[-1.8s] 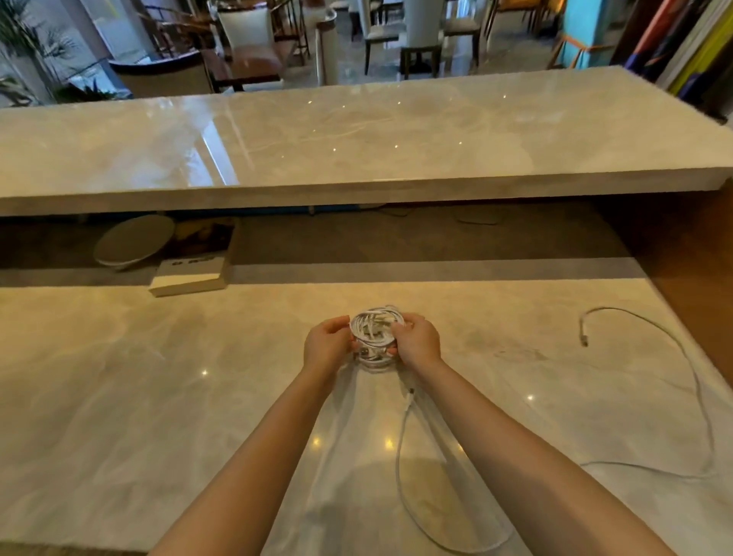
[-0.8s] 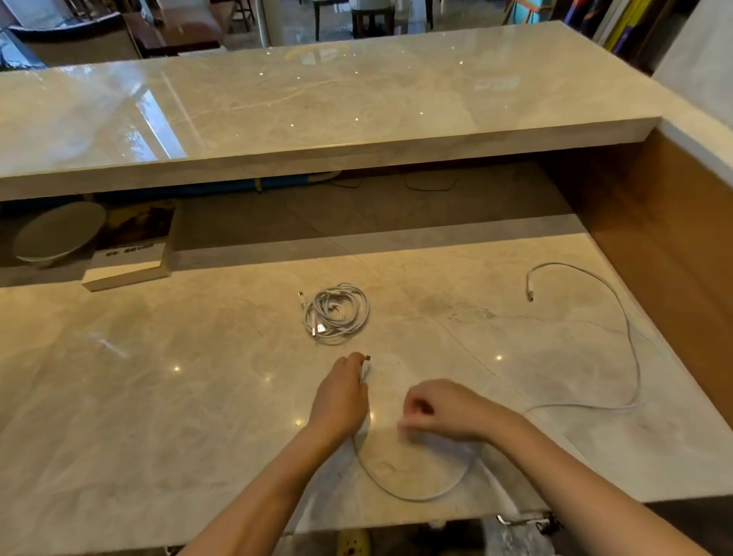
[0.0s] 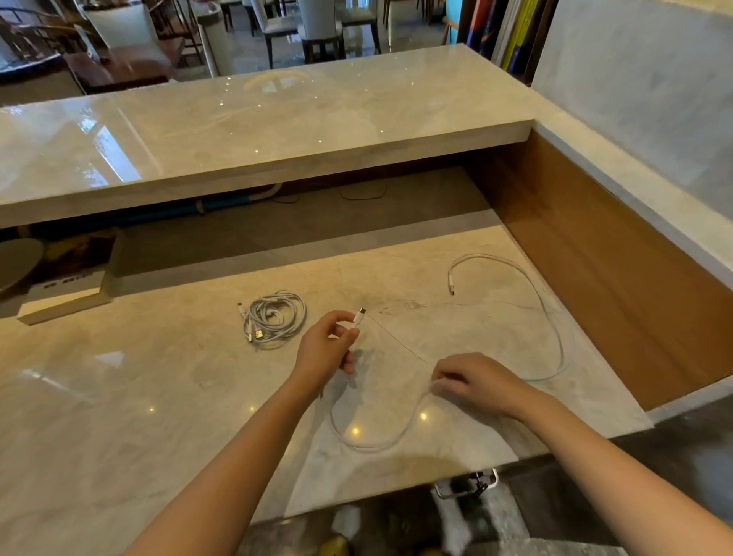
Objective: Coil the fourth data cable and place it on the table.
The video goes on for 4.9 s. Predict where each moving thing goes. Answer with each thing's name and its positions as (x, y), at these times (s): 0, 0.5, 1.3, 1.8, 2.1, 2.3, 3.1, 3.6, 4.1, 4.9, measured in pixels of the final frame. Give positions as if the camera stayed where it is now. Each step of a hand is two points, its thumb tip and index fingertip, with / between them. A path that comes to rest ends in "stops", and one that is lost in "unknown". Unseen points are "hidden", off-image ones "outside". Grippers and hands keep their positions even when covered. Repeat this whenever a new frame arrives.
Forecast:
long white data cable: (433, 387) (420, 209) (227, 283) (187, 188) (188, 203) (215, 247) (226, 198) (247, 212) (253, 230) (213, 227)
left hand: (353, 330)/(356, 319) (320, 266)/(362, 299) (237, 240)/(254, 223) (101, 163)/(132, 134) (229, 221)/(249, 201) (205, 234)/(229, 251) (175, 184)/(180, 195) (206, 201)/(232, 218) (208, 199)/(243, 201) (167, 194)/(190, 183)
right hand: (433, 383)/(432, 386) (448, 230)/(435, 235) (255, 326)/(276, 332) (290, 230)/(291, 271) (213, 278)/(244, 291) (215, 209)/(221, 209) (242, 189)/(232, 217) (240, 225)/(230, 219) (270, 259)/(258, 243) (316, 227)/(328, 241)

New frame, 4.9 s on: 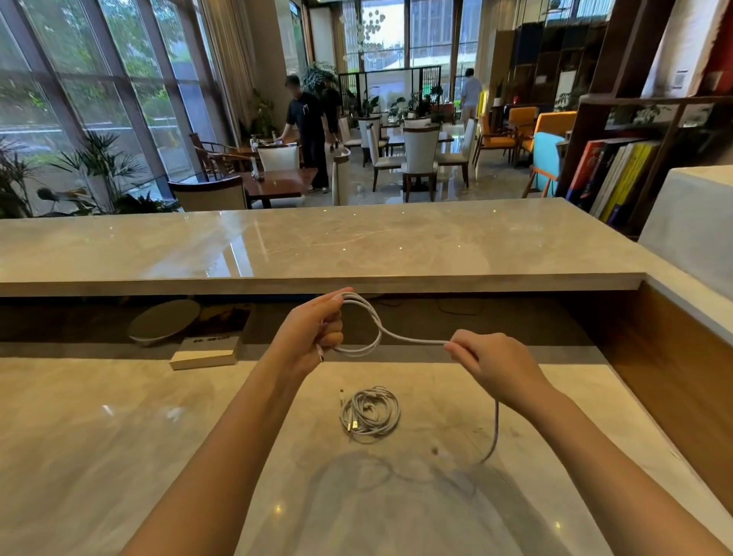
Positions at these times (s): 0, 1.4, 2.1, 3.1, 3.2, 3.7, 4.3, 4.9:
long white data cable: (369, 328) (384, 327) (384, 349) (379, 361) (375, 355) (374, 361) (377, 360) (384, 365)
left hand: (341, 299)/(357, 292) (361, 324)/(374, 325) (373, 320)/(382, 334) (372, 360)/(373, 331) (369, 344)/(370, 327) (368, 331)/(381, 346) (371, 331)/(378, 338) (374, 335)/(384, 341)
right hand: (446, 341)/(450, 354) (404, 323)/(390, 322) (388, 333)/(391, 321) (384, 358)/(379, 346) (377, 329)/(367, 331) (387, 324)/(382, 327) (378, 339)/(366, 342) (397, 369)/(391, 352)

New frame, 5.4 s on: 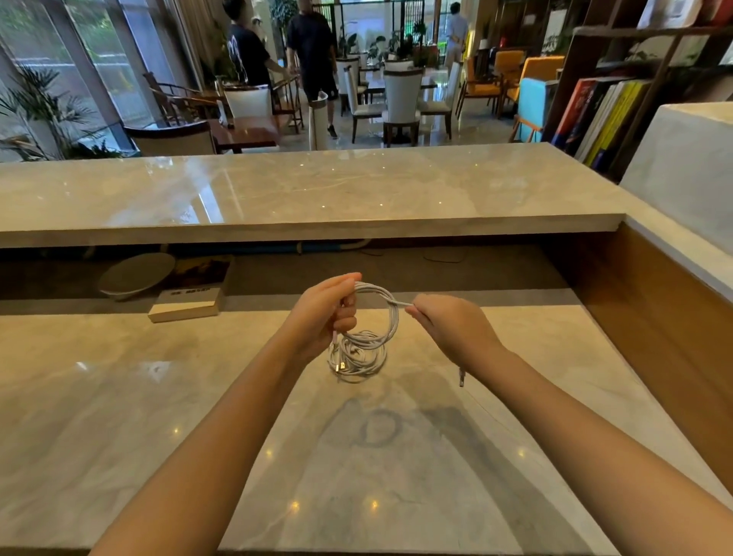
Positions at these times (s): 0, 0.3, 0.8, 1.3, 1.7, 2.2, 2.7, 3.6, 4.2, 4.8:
long white data cable: (373, 312) (377, 316) (383, 311) (392, 324) (393, 327) (416, 324) (428, 327) (428, 338) (420, 348) (431, 390)
left hand: (354, 283)/(362, 276) (357, 290)/(373, 279) (366, 291)/(374, 286) (378, 311)/(392, 307) (382, 309)/(390, 298) (397, 325)/(404, 318) (402, 336)/(405, 322) (408, 320)/(411, 317) (407, 318)/(416, 313) (362, 360)/(364, 341)
right hand: (406, 305)/(417, 318) (393, 331)/(392, 347) (392, 313)/(383, 305) (408, 338)/(397, 334) (407, 338)/(403, 334) (424, 337)/(422, 336) (427, 338)/(430, 340) (429, 350)/(429, 336) (437, 324)/(430, 329) (446, 367)/(440, 371)

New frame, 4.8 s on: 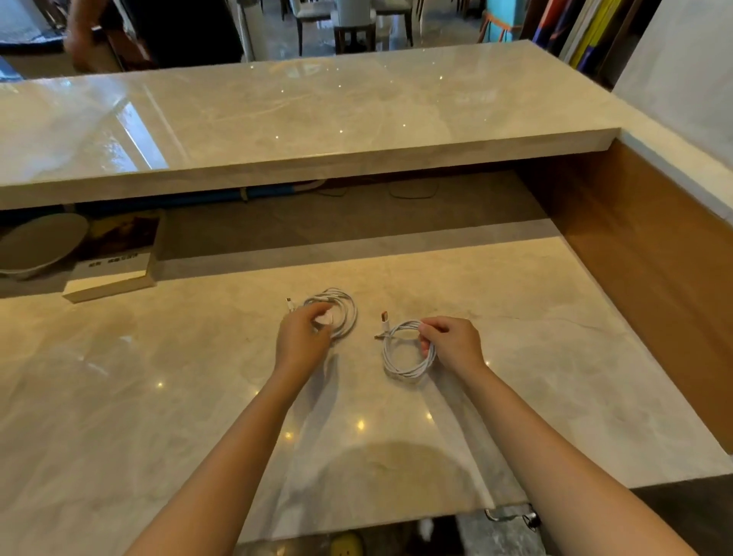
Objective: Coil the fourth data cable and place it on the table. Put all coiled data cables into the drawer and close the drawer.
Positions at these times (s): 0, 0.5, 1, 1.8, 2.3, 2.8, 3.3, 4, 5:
coiled white data cable: (330, 313) (325, 314) (302, 315) (399, 338) (405, 349) stops
coiled white USB cable: hidden hidden (331, 324) (334, 321) (332, 284) (355, 266) (359, 308) (357, 326) (358, 345)
left hand: (329, 328)/(329, 305) (328, 342)/(321, 323) (308, 341)/(308, 327) (317, 310)/(305, 307) (308, 277)/(319, 269) (286, 297)/(293, 303) (340, 293)/(347, 304) (338, 310)/(350, 316) (355, 321)/(348, 328)
right hand: (423, 324)/(417, 328) (441, 318)/(439, 313) (361, 312)/(354, 318) (425, 339)/(422, 332) (368, 274)/(348, 281) (378, 268)/(367, 278) (384, 309)/(376, 323) (376, 308)/(380, 287) (379, 312)/(378, 320)

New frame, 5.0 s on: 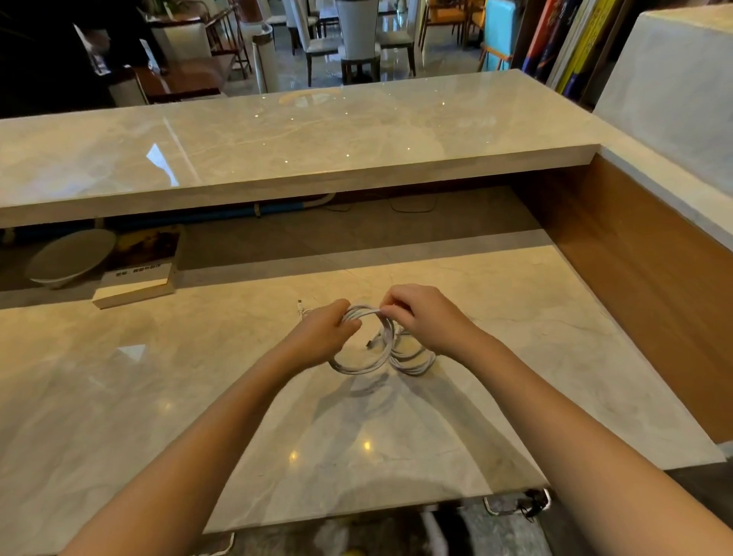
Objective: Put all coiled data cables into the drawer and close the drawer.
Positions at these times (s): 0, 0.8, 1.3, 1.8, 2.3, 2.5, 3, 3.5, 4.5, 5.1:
long white data cable: (412, 358) (412, 358) (412, 358) (412, 358) (412, 358) (410, 354) (410, 356) (325, 361) (326, 338) (420, 350)
coiled white data cable: (410, 347) (410, 347) (410, 347) (410, 347) (410, 347) (410, 347) (410, 349) (324, 354) (325, 332) (421, 344)
coiled white USB cable: (362, 339) (372, 326) (383, 331) (384, 338) (408, 339) (408, 343) (408, 345) (322, 350) (327, 327) (422, 341)
short coiled white cable: (314, 320) (314, 320) (314, 320) (314, 320) (314, 320) (314, 320) (314, 320) (314, 320) (324, 316) (421, 332)
left hand: (360, 317)/(353, 323) (361, 298)/(366, 315) (374, 301)/(379, 312) (376, 315)/(375, 324) (391, 320)/(380, 311) (390, 322)/(389, 321) (391, 321)/(384, 333) (295, 330)/(309, 338) (307, 306)/(316, 300) (406, 311)/(418, 313)
right hand: (381, 307)/(380, 314) (394, 320)/(383, 317) (399, 335)/(389, 327) (402, 327)/(397, 324) (432, 330)/(428, 341) (429, 334)/(425, 346) (428, 336)/(425, 347) (338, 322)/(337, 336) (333, 314)/(339, 306) (433, 332)/(447, 317)

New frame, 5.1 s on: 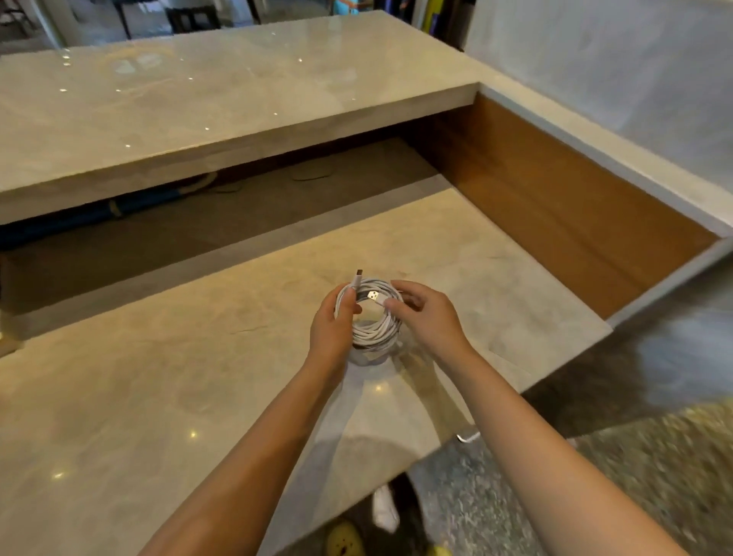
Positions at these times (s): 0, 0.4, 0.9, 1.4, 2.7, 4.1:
long white data cable: (372, 322) (454, 403) (451, 425) (455, 425) (528, 531) hidden
coiled white data cable: (372, 316) (459, 401) (458, 426) (462, 427) (535, 534) hidden
coiled white USB cable: (371, 312) (446, 387) (435, 408) (436, 404) (519, 519) hidden
short coiled white cable: (370, 304) (441, 374) (426, 394) (426, 391) (512, 507) hidden
wooden drawer with metal handle: (472, 434) (472, 434) (482, 421) (498, 438) outside (489, 427)
left hand: (349, 287)/(360, 285) (429, 357)/(434, 354) (420, 382)/(422, 377) (420, 381)/(425, 380) (513, 498)/(484, 480) (473, 452)/(432, 394)
right hand: (383, 300)/(390, 281) (463, 375)/(460, 351) (470, 456)/(467, 435) (487, 467)/(480, 472) outside (486, 462)/(476, 429)

